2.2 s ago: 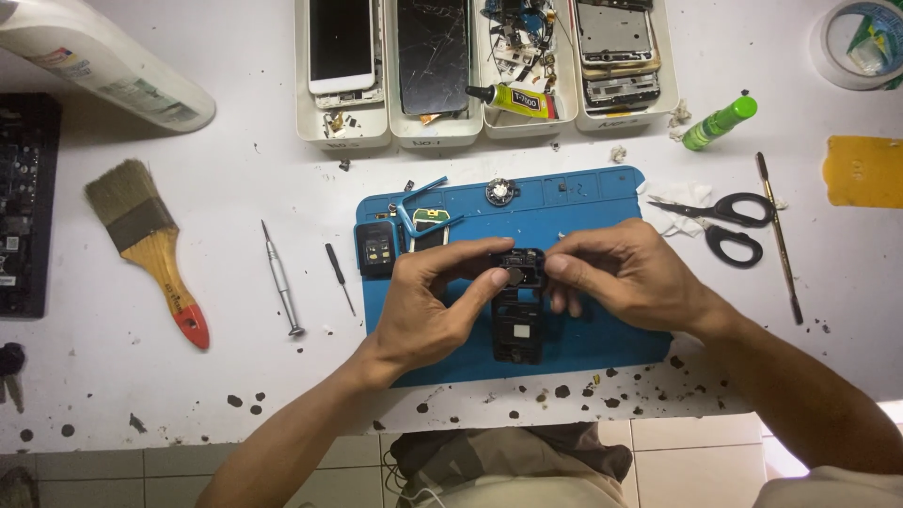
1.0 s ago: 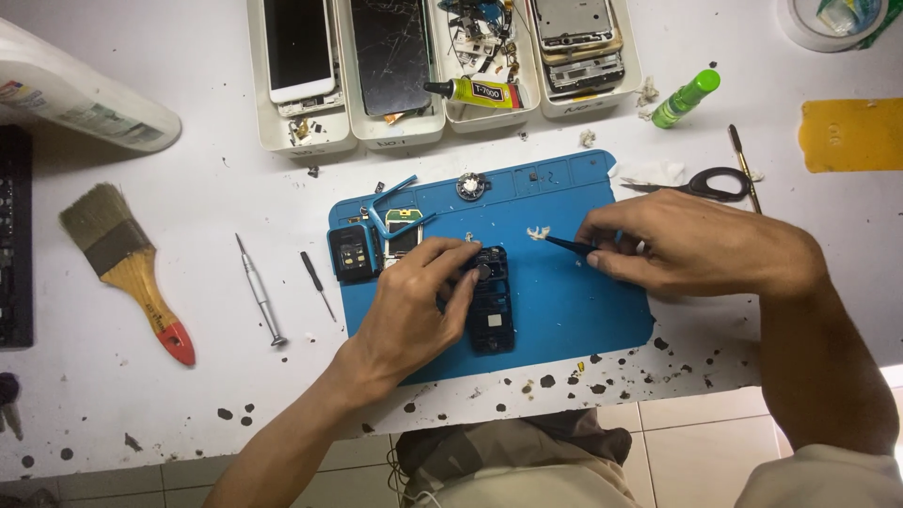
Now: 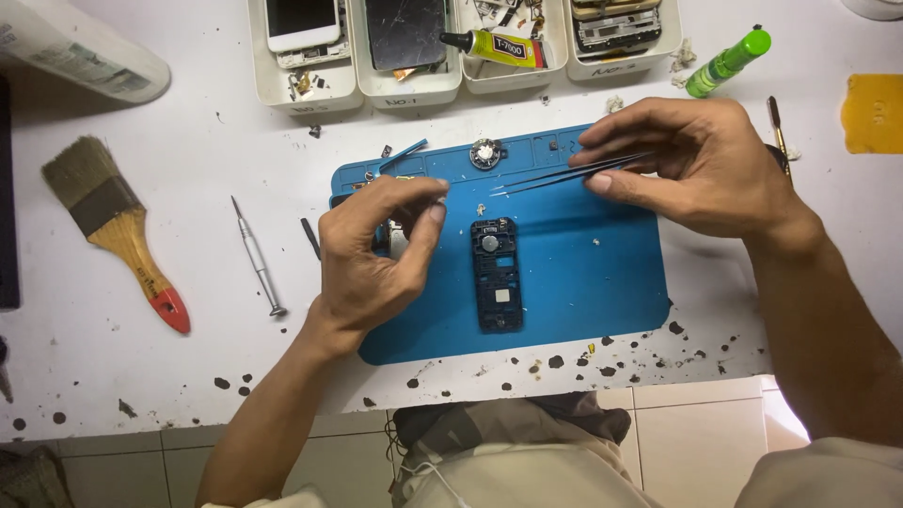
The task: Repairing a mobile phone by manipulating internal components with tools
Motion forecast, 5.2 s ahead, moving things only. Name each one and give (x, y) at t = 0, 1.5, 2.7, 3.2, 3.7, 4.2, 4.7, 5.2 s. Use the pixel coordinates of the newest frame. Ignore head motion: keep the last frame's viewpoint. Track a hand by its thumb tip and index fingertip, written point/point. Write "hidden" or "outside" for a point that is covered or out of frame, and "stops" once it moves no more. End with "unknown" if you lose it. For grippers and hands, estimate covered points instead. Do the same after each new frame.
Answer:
black tweezers: (578, 172) (603, 143) (615, 189) (621, 212) (613, 223) (607, 222) (618, 189) (587, 209)
small white tissue wad: hidden hidden hidden (489, 242) (497, 238) (505, 234) (514, 229) (515, 245)
left hand: (438, 207)/(447, 191) (453, 215)/(449, 219) (488, 257)/(490, 233) (475, 238)/(496, 214) (482, 244)/(483, 189) (483, 244)/(482, 194) (486, 260)/(471, 199) (515, 331)/(507, 280)
right hand: (601, 193)/(586, 140) (585, 172)/(613, 122) (578, 214)/(640, 176) (573, 236)/(642, 202) (554, 250)/(628, 215) (556, 247)/(615, 212) (575, 215)/(616, 184) (555, 231)/(578, 204)

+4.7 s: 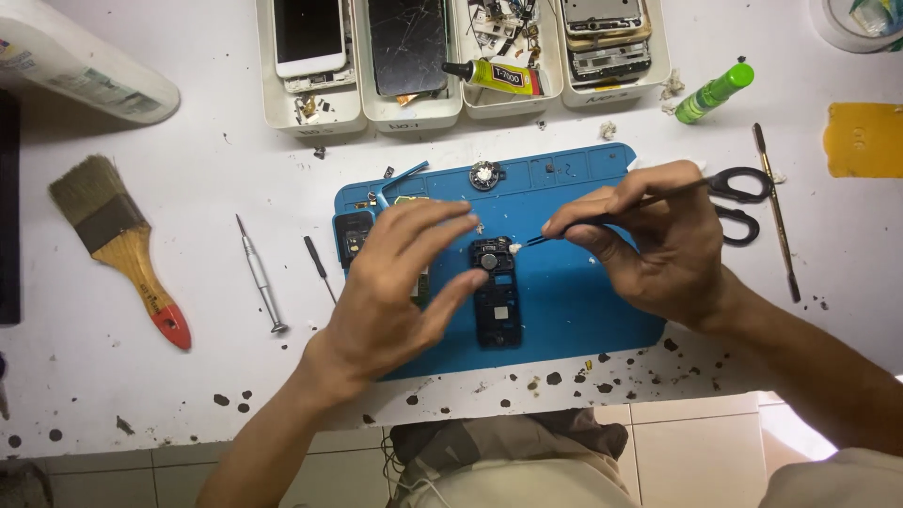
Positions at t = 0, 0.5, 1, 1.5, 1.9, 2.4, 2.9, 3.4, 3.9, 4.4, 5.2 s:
black tweezers: (615, 212) (585, 228) (583, 242) (552, 309) (562, 281) (566, 265) (582, 220) (586, 218) (561, 277) (562, 274) (589, 219)
left hand: (488, 277)/(474, 219) (515, 346)/(507, 296) stops
right hand: (574, 235)/(613, 207) (554, 249)/(576, 223) (550, 257)/(569, 236) (525, 295)/(538, 300) (544, 284)/(547, 273) (548, 258)/(544, 255) (551, 241)/(566, 221) (556, 241)/(569, 221) (543, 284)/(534, 278) (544, 277)/(541, 268) (555, 244)/(568, 224)

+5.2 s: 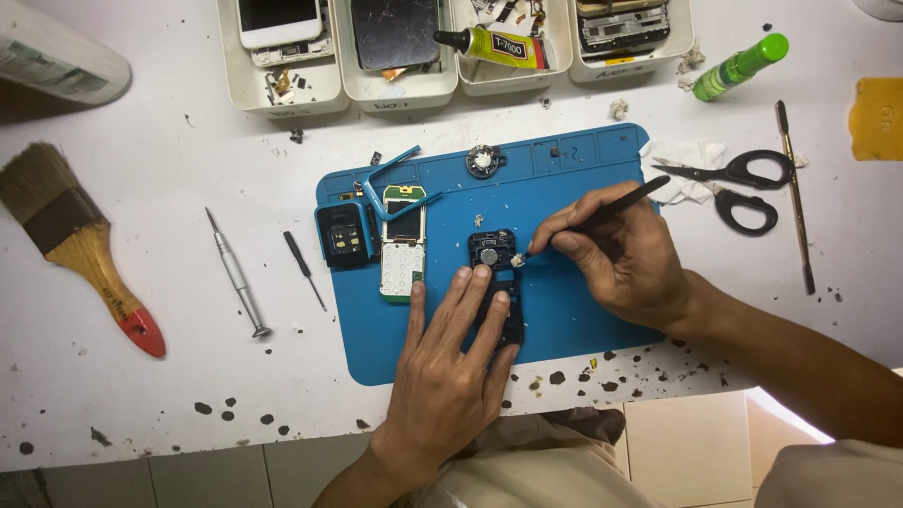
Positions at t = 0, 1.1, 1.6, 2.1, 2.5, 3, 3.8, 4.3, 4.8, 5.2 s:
black tweezers: (597, 216) (580, 205) (594, 188) (581, 284) (591, 230) (605, 204) (591, 211) (584, 224) stops
small white tissue wad: (516, 261) (514, 266) (531, 262) (502, 346) hidden hidden hidden hidden (388, 315) (388, 315)
left hand: (515, 346)/(507, 295) (517, 347)/(508, 295) (518, 351)/(507, 301) (511, 366)/(491, 336) (472, 365)/(465, 348) (432, 346)/(420, 332) (386, 331)/(386, 313) (487, 345)/(470, 309) (511, 341)/(494, 300) (510, 341)/(493, 299)
right hand: (559, 242)/(574, 221) (551, 235)/(557, 213) (573, 212)/(574, 190) (554, 319)/(557, 294) (573, 253)/(580, 229) (574, 233)/(579, 210) (560, 235)/(555, 215) (549, 246)/(545, 229) stops

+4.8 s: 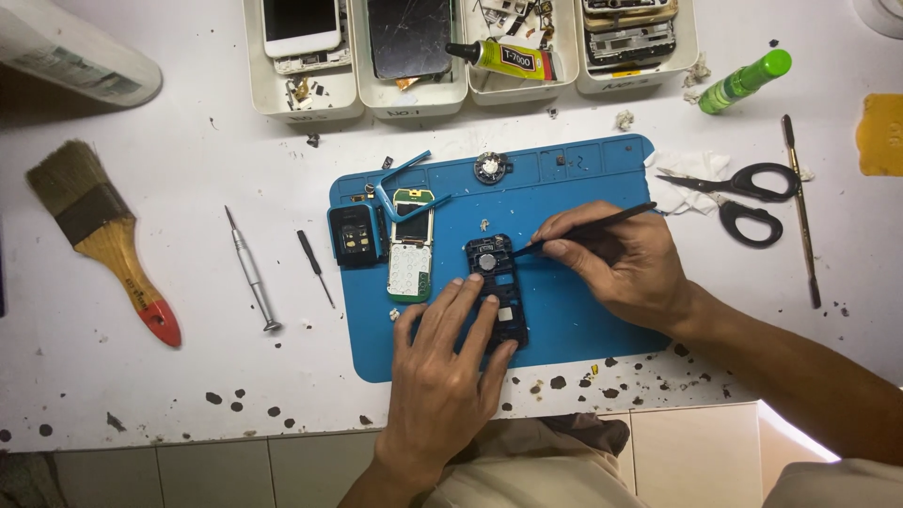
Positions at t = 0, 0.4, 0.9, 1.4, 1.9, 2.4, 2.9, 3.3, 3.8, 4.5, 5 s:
black tweezers: (586, 227) (585, 231) (578, 228) (573, 213) (572, 211) (572, 210) (577, 212) (576, 212) (579, 205) (573, 208) (572, 219)
right hand: (550, 249)/(545, 233) (548, 254)/(546, 235) (540, 249)/(538, 230) (539, 230)/(533, 224) (543, 228)/(536, 219) (540, 230)/(536, 221) (547, 229)/(543, 217) (541, 231)/(537, 220) (549, 221)/(546, 210) (541, 227)/(539, 216) (537, 237)/(533, 230)

